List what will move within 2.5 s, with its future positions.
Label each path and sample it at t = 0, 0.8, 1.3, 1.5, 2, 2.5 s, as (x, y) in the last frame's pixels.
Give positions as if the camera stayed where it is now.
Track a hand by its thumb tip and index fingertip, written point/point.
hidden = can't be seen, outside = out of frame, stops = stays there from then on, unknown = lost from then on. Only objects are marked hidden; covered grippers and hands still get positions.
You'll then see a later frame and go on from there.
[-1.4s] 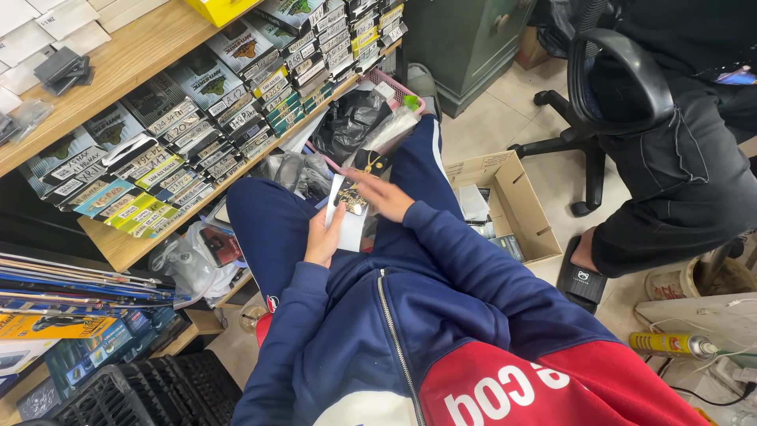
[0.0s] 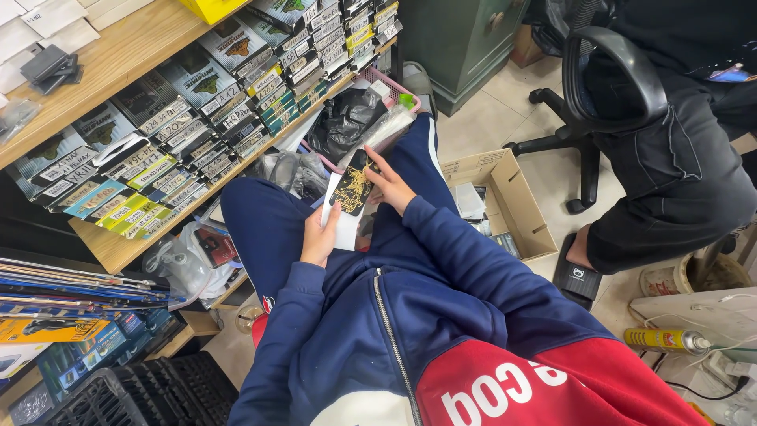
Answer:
black and gold screen protector pack: (354, 185) (351, 172) (342, 169) (342, 177) (353, 175) (358, 177)
left hand: (345, 197)/(348, 212) (332, 199)/(336, 205) (328, 200)/(334, 208) (329, 199)/(335, 209) (337, 200)/(341, 210) (340, 200)/(344, 212)
right hand: (366, 171)/(366, 150) (348, 198)/(338, 189) (347, 209)/(334, 209) (358, 174)/(351, 160) (348, 191)/(337, 179) (348, 195)/(337, 192)

